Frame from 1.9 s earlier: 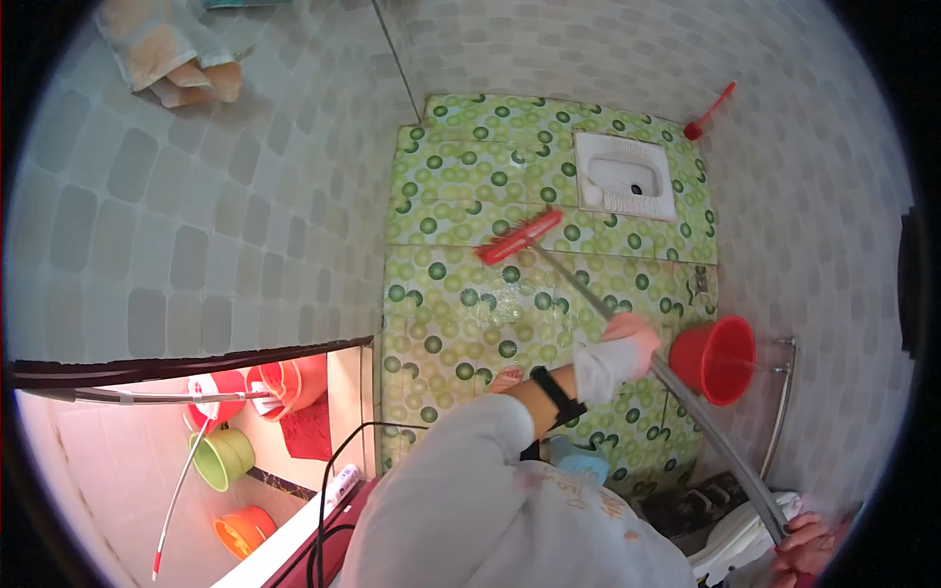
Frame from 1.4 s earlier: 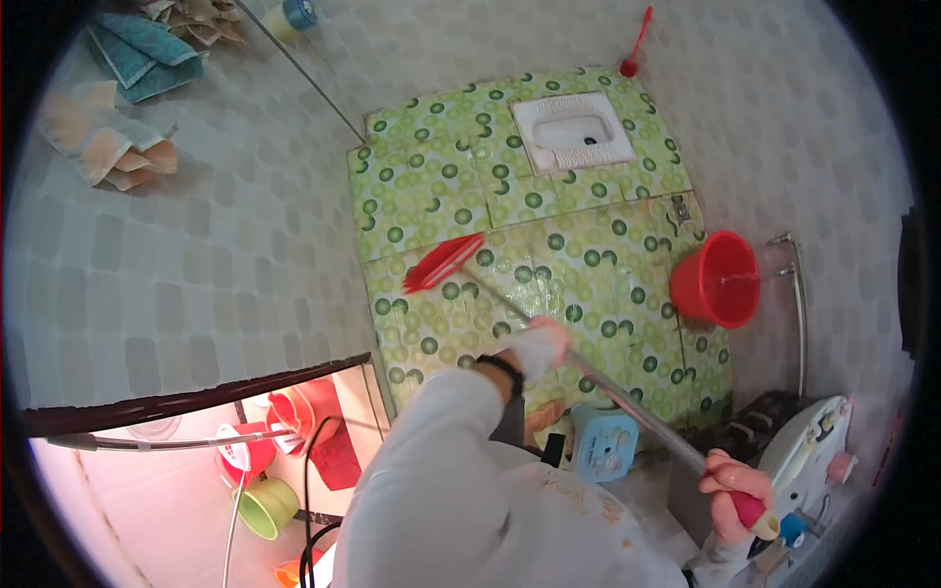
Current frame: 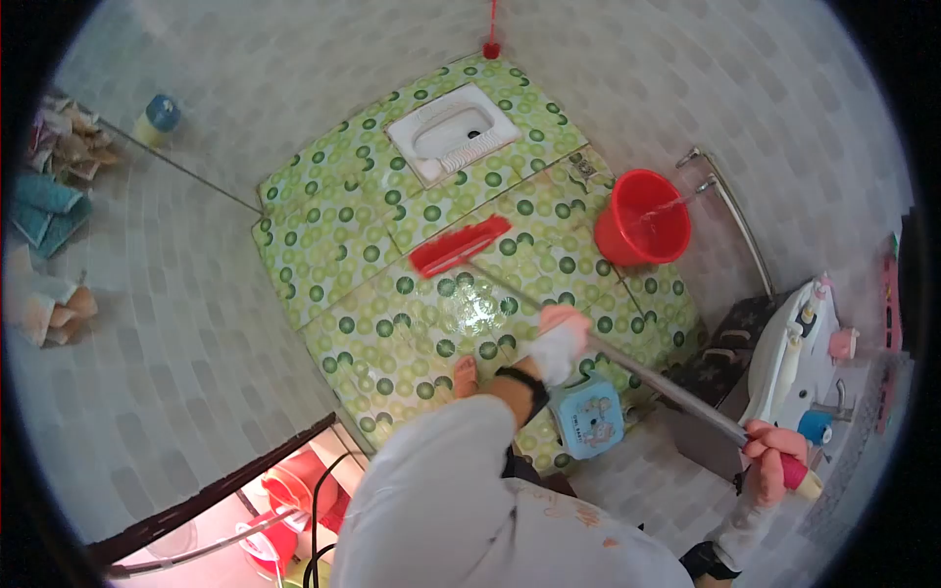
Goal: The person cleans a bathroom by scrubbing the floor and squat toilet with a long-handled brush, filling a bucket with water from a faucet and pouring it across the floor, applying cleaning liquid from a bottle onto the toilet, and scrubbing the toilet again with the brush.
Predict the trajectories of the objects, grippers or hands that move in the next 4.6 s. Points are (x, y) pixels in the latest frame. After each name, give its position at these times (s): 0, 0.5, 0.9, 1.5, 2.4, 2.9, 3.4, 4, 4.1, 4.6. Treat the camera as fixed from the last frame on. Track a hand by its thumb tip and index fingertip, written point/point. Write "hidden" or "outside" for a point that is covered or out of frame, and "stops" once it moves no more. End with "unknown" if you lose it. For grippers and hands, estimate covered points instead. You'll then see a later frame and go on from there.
long-handled red floor brush: (600, 345) (634, 289) (626, 309) (670, 320) (695, 388) (711, 393) (713, 398) (715, 419) (711, 416) (720, 416)
left hand: (584, 334)/(581, 328) (614, 286)/(614, 282) (603, 312)/(601, 307) (650, 321)/(646, 321) (666, 392)/(668, 391) (678, 390)/(683, 389) (690, 384)/(688, 385) (680, 406)/(681, 400) (678, 404)/(678, 400) (687, 401)/(686, 398)
right hand: (772, 452)/(774, 436) (773, 393)/(775, 386) (803, 374)/(796, 367) (817, 430)/(814, 422) (795, 540)/(792, 526) (789, 520)/(784, 514) (763, 511)/(772, 499) (782, 535)/(778, 524) (778, 524)/(773, 518) (777, 531)/(771, 528)

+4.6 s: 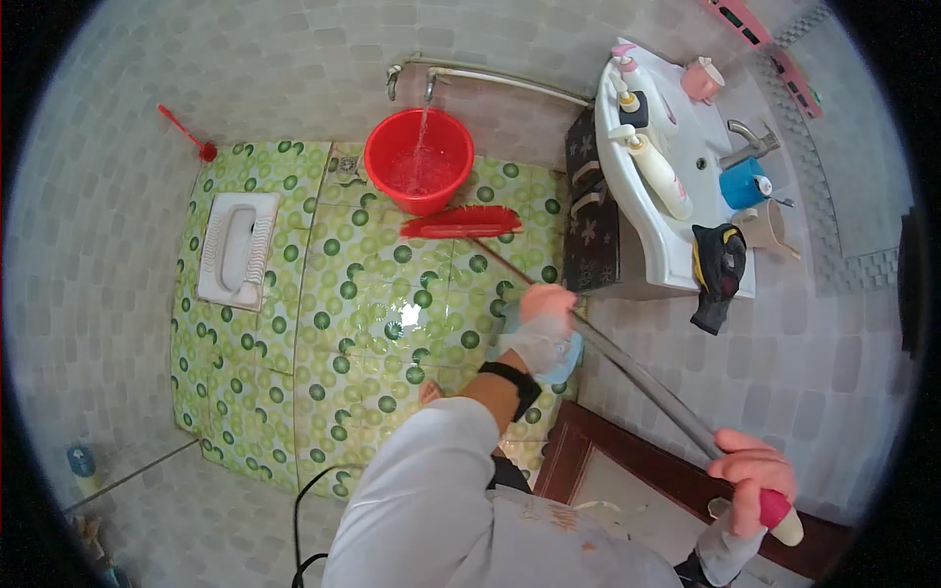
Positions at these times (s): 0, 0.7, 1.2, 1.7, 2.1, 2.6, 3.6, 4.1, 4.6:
long-handled red floor brush: (591, 334) (606, 321) (574, 343) (529, 341) (573, 338) (563, 357) (413, 432) (360, 541) (316, 458)
left hand: (569, 307)/(566, 306) (586, 300)/(584, 297) (541, 320)/(537, 313) (514, 318)/(509, 309) (560, 308)/(559, 300) (555, 321)/(552, 313) (424, 375)/(421, 372) (355, 480)/(350, 485) (351, 418)/(350, 412)
right hand: (734, 488)/(729, 474) (743, 485)/(733, 480) (762, 482)/(732, 491) (723, 495)/(704, 485) (704, 511)/(689, 518) (704, 553)/(689, 544) outside outside (425, 561)/(423, 561)

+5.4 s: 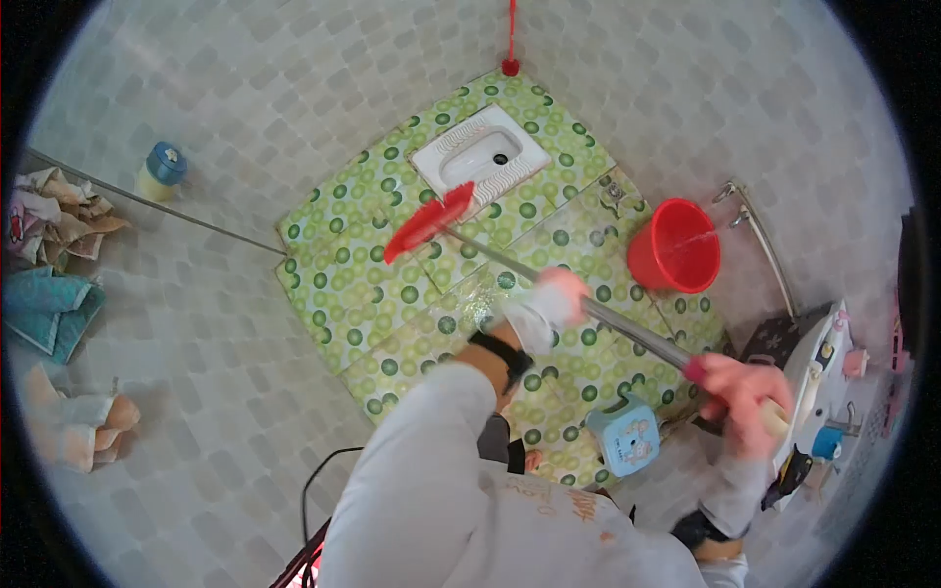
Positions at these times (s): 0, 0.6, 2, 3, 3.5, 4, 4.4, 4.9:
long-handled red floor brush: (573, 297) (577, 284) (656, 264) (719, 277) (704, 222) (613, 147) (625, 109) (612, 110)
left hand: (577, 312)/(576, 308) (584, 297)/(581, 293) (638, 275)/(635, 272) (690, 291)/(689, 285) (689, 248)/(685, 244) (597, 180)/(591, 176) (612, 144)/(609, 141) (603, 148)/(598, 141)
right hand: (737, 389)/(736, 397) (755, 368)/(753, 382) (800, 347)/(798, 359) (847, 338)/(846, 341) (822, 291)/(821, 301) (736, 167)/(741, 172) (730, 120)/(735, 120) (720, 119)/(723, 121)

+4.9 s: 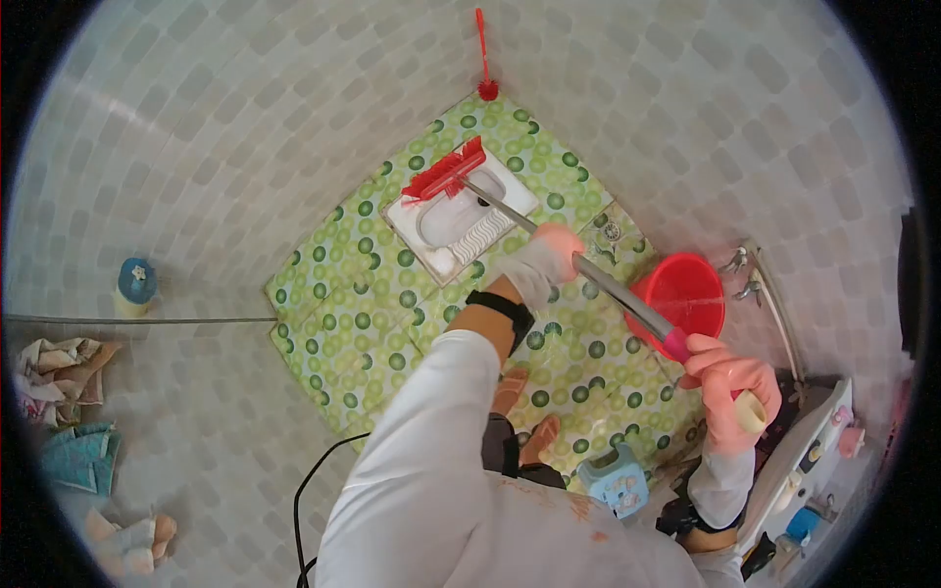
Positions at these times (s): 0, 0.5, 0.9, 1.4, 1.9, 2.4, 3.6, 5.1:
long-handled red floor brush: (575, 262) (584, 269) (586, 291) (651, 303) (555, 271) (528, 200) (529, 212) (530, 243)
left hand: (572, 271)/(568, 260) (575, 273)/(570, 265) (573, 297)/(571, 286) (648, 309)/(648, 304) (557, 268)/(557, 258) (549, 201)/(546, 200) (557, 203)/(552, 202) (593, 222)/(579, 224)
right hand: (716, 370)/(720, 374) (720, 374)/(729, 381) (725, 392)/(734, 399) (795, 451)/(799, 451) (669, 321)/(684, 329) (615, 125)/(629, 143) (646, 213)/(653, 217) (752, 433)/(761, 428)

